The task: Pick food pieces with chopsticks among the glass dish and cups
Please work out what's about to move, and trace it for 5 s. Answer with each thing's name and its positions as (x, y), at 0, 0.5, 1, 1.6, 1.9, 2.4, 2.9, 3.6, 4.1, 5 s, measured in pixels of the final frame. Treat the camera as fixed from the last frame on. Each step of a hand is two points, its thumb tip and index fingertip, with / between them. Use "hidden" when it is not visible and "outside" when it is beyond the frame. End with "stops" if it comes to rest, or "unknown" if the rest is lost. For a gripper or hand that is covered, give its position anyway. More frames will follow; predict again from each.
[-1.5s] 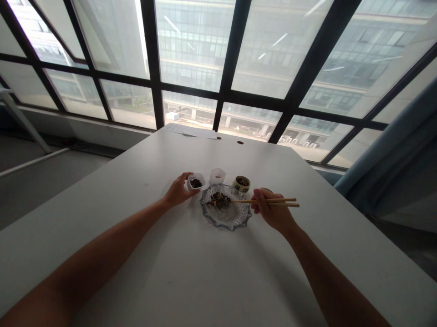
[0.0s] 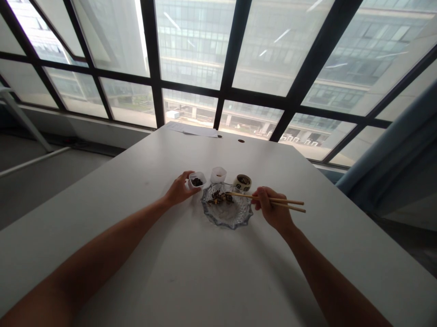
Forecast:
pair of wooden chopsticks: (266, 200) (260, 203) (262, 198) (251, 176) (262, 193) (256, 196) (273, 191) (271, 187) (265, 191) (254, 208)
left hand: (200, 188)/(195, 174) (200, 188)/(195, 174) (200, 188)/(195, 174) (199, 189)/(195, 174) (200, 189)/(196, 174) (200, 188)/(195, 174) (214, 180)/(207, 162) (222, 180)/(226, 160) (224, 179)/(222, 162) (197, 183)/(191, 170)
right hand: (258, 188)/(254, 198) (249, 193)/(247, 203) (262, 184)/(255, 196) (247, 165)/(243, 174) (254, 182)/(251, 194) (251, 188)/(248, 198) (277, 179)/(266, 190) (277, 174)/(261, 182) (263, 178)/(252, 190) (245, 198)/(242, 209)

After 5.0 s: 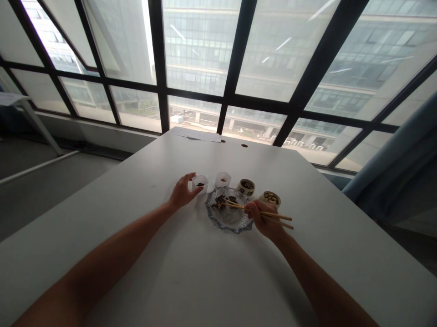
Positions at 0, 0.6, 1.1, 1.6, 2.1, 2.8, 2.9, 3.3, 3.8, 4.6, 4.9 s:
pair of wooden chopsticks: (258, 213) (266, 204) (300, 197) (295, 196) (285, 200) (280, 198) (290, 196) (296, 197) (266, 210) stops
left hand: (201, 187)/(196, 174) (200, 188)/(194, 175) (252, 194)/(245, 180) (252, 196)/(247, 180) unknown
right hand: (249, 202)/(246, 213) (268, 191)/(257, 202) (298, 184)/(285, 192) (294, 184)/(282, 191) (286, 184)/(275, 199) (283, 184)/(271, 195) (294, 182)/(278, 192) (294, 183)/(279, 193) (254, 203)/(259, 214) stops

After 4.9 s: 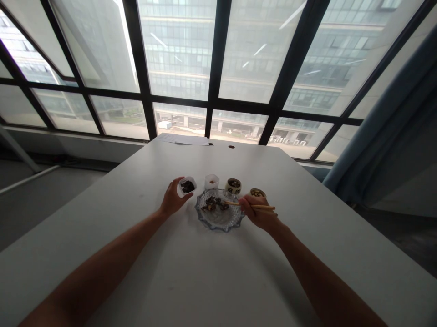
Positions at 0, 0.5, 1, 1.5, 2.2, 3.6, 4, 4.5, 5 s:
pair of wooden chopsticks: (250, 206) (251, 205) (249, 193) (244, 190) (247, 207) (239, 201) (236, 206) (236, 205) (248, 195)
right hand: (240, 199)/(244, 211) (240, 198)/(242, 209) (249, 182)/(239, 190) (241, 180)/(234, 189) (237, 200)/(240, 211) (231, 193)/(231, 203) (227, 200)/(229, 210) (226, 200)/(229, 208) (250, 183)/(244, 195)

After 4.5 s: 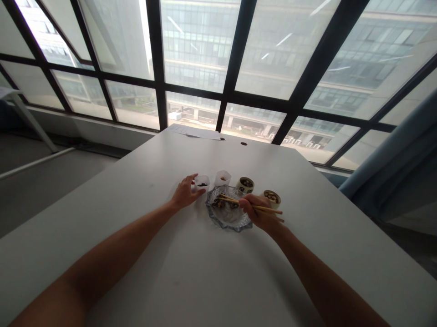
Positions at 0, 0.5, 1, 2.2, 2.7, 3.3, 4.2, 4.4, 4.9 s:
pair of wooden chopsticks: (251, 206) (263, 197) (253, 202) (254, 200) (268, 200) (246, 195) (268, 205) (294, 211) (343, 220)
left hand: (203, 190)/(198, 175) (203, 190)/(198, 175) (204, 191)/(199, 175) (205, 192)/(200, 176) (204, 192)/(200, 176) (205, 192)/(200, 176) (204, 189)/(198, 174) (208, 180)/(204, 168) (277, 211)/(273, 185)
right hand: (241, 200)/(242, 208) (268, 184)/(258, 196) (247, 194)/(241, 198) (251, 190)/(245, 200) (277, 188)/(264, 198) (241, 186)/(235, 194) (279, 190)/(267, 202) (303, 197)/(283, 206) (356, 206)/(325, 213)

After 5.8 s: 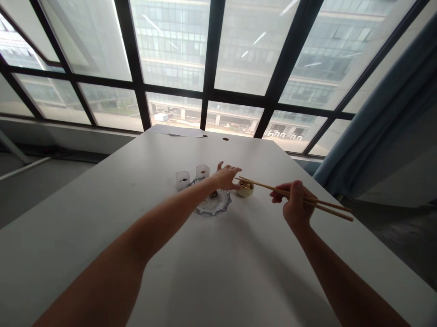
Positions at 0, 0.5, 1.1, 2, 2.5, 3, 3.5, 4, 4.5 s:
pair of wooden chopsticks: (294, 195) (241, 193) (247, 190) (260, 179) (261, 183) (243, 189) (251, 182) (248, 197) (203, 181)
left hand: (239, 189)/(241, 171) (184, 178)/(178, 168) (186, 183)/(179, 171) (228, 180)/(222, 170) (230, 182)/(226, 171) (220, 173)/(217, 163) (183, 184)/(176, 170) (183, 186)/(180, 176) (184, 188)/(181, 176)
right hand: (299, 179)/(277, 190) (236, 182)/(234, 194) (251, 176)/(244, 189) (262, 171)/(252, 179) (255, 169)/(248, 183) (234, 181)/(236, 195) (255, 169)/(249, 181) (244, 186)/(239, 191) (196, 176)/(199, 185)

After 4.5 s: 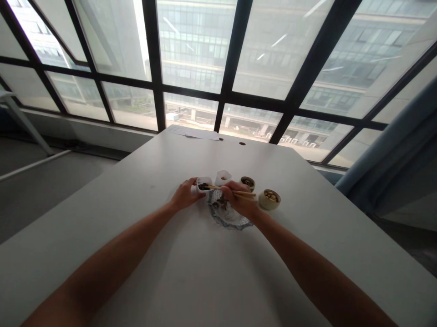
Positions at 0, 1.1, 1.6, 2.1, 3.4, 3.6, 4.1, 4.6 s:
pair of wooden chopsticks: (231, 191) (274, 208) (278, 206) (270, 211) (279, 203) (280, 201) (235, 199) (262, 200)
right hand: (226, 186)/(225, 194) (268, 196)/(263, 206) (280, 193)/(271, 203) (259, 202)/(261, 214) (280, 192)/(270, 202) (285, 189)/(273, 199) (225, 193)/(225, 200) (259, 187)/(251, 198)

